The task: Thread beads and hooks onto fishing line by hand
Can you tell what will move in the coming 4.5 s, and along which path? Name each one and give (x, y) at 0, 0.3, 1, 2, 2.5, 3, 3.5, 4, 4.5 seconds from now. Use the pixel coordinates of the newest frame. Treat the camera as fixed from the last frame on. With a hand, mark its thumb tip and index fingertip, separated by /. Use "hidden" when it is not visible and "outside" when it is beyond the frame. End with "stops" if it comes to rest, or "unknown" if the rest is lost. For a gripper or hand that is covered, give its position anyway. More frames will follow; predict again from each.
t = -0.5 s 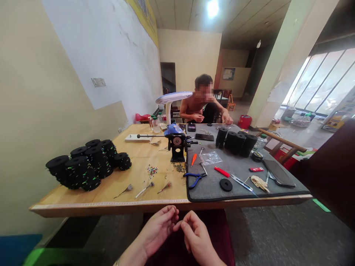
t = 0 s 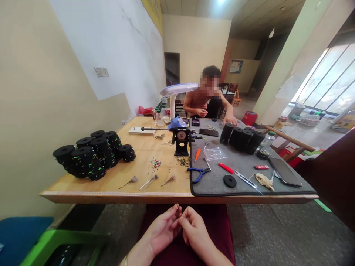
thin fishing line with beads: (179, 215) (180, 214) (180, 214) (181, 211) (183, 211) (183, 215) (187, 214) (187, 203) (181, 201)
left hand: (177, 207)/(178, 207) (178, 207)/(178, 206) (177, 208)/(178, 206) (180, 209)/(179, 208) (183, 209)/(184, 212) (183, 202)/(180, 205) (180, 191)/(176, 191) (190, 196)/(185, 200) (185, 197)/(180, 203)
right hand: (178, 214)/(183, 222) (178, 216)/(183, 222) (178, 216)/(184, 221) (179, 212)/(183, 220) (183, 208)/(184, 217) (183, 215)/(184, 219) (188, 215)/(187, 218) (188, 208)/(184, 211) (181, 206)/(180, 210)

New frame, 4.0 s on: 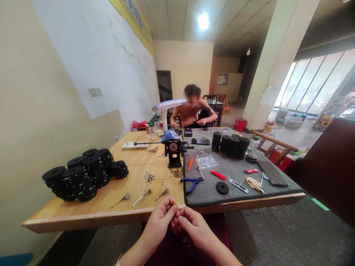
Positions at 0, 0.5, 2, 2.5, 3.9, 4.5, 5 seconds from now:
grey stopper-bead bundle with white stem: (145, 194) (145, 194) (145, 194) hidden (171, 228) (173, 229) (167, 228)
thin fishing line with beads: (178, 212) (173, 211) (176, 223) (173, 224) (176, 224) (176, 225) (177, 228)
left hand: (180, 205)/(176, 210) (175, 206)/(171, 213) (176, 220)/(175, 223) (172, 223)/(171, 230) (176, 226)/(174, 231) (177, 228)/(175, 231) (175, 223)/(173, 228)
right hand: (179, 217)/(177, 222) (172, 216)/(173, 221) (176, 219)/(180, 225) (175, 227)/(174, 235) (176, 218)/(179, 225) (175, 220)/(179, 227) (175, 222)/(180, 230)

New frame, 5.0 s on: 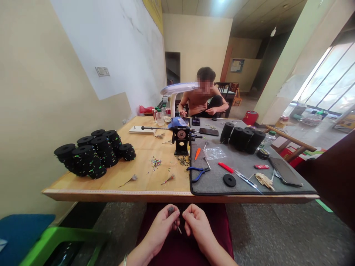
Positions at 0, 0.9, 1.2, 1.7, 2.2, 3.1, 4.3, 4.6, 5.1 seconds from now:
right hand: (182, 209)/(186, 217) (181, 218)/(183, 222) (181, 215)/(184, 221) (180, 209)/(183, 215) (184, 205)/(187, 215) (181, 224)/(183, 224) (185, 219)/(185, 220) (180, 215)/(182, 216) (183, 208)/(187, 214)

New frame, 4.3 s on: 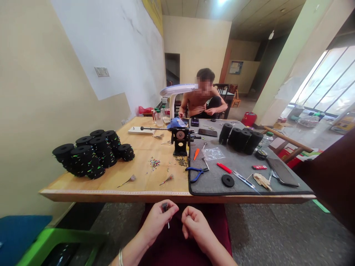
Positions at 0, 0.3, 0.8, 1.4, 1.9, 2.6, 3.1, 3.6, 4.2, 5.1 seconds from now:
grey stopper-bead bundle with white stem: (166, 211) (167, 211) (171, 212) (176, 215) (178, 216) (177, 214) (176, 213) (174, 211) (171, 208) (171, 208)
thin fishing line with beads: (181, 218) (177, 216) (182, 213) (181, 210) (181, 211) (181, 211) (181, 211) (180, 213) stops
left hand: (179, 206)/(177, 213) (179, 208)/(177, 217) (180, 210)/(178, 209) (183, 214)/(180, 219) (185, 215)/(182, 220) (184, 213)/(180, 218) (183, 211)/(180, 215) (180, 207)/(178, 213) stops
right hand: (183, 219)/(183, 220) (178, 215)/(180, 216) (182, 208)/(185, 214) (182, 207)/(185, 214) (181, 207)/(184, 214) (180, 207)/(183, 214) (181, 208)/(184, 213) (181, 208)/(184, 215) (179, 214)/(183, 220) (179, 212)/(182, 219)

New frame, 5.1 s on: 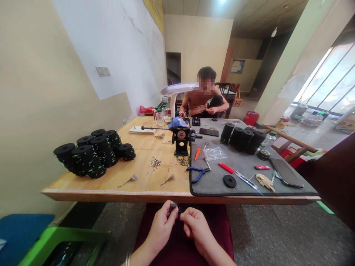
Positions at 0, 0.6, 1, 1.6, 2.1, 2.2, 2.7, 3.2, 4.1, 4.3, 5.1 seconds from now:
grey stopper-bead bundle with white stem: (172, 208) (172, 208) (173, 208) (174, 209) (176, 212) (177, 212) (175, 214) (175, 217) (173, 217) (174, 219) (169, 213)
left hand: (179, 208)/(177, 214) (178, 207)/(176, 214) (178, 209)/(177, 215) (179, 210)/(178, 215) (180, 214)/(181, 218) (181, 214)/(182, 218) (181, 212)/(179, 217) (183, 219)/(181, 220) (184, 217)/(176, 221) (185, 220)/(180, 217) (180, 210)/(177, 215)
right hand: (180, 213)/(183, 220) (180, 216)/(184, 223) (181, 214)/(183, 221) (181, 212)/(184, 220) (181, 210)/(183, 215) (181, 210)/(183, 215) (186, 206)/(188, 212) (185, 207)/(188, 212) (185, 206)/(188, 212) (185, 207)/(188, 213) (179, 213)/(182, 219)

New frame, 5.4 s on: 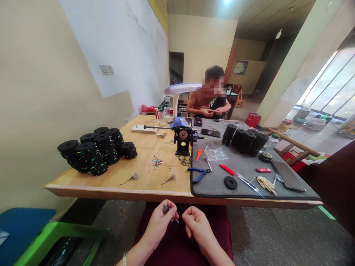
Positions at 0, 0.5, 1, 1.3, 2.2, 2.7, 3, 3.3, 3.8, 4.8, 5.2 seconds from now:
grey stopper-bead bundle with white stem: (167, 211) (167, 211) (167, 212) (168, 213) (172, 216) (174, 215) (174, 214) (174, 214) (173, 213) (157, 202) (166, 213)
thin fishing line with beads: (181, 216) (180, 216) (178, 216) (178, 216) (180, 213) (180, 212) (181, 212) (186, 210) (184, 212) stops
left hand: (178, 207)/(175, 211) (179, 208)/(175, 211) (178, 208)/(175, 213) (178, 209)/(175, 214) (179, 214)/(180, 219) (182, 213)/(184, 220) (184, 214)/(184, 221) (184, 213)/(183, 218) (183, 214)/(181, 220) (167, 198)/(168, 198) (180, 211)/(182, 207)
right hand: (181, 212)/(185, 219) (181, 211)/(185, 219) (178, 212)/(183, 221) (178, 211)/(183, 221) (180, 210)/(182, 214) (181, 210)/(182, 212) (182, 208)/(184, 212) (188, 204)/(189, 211) (185, 206)/(187, 213) (185, 214)/(187, 218) (183, 213)/(186, 219)

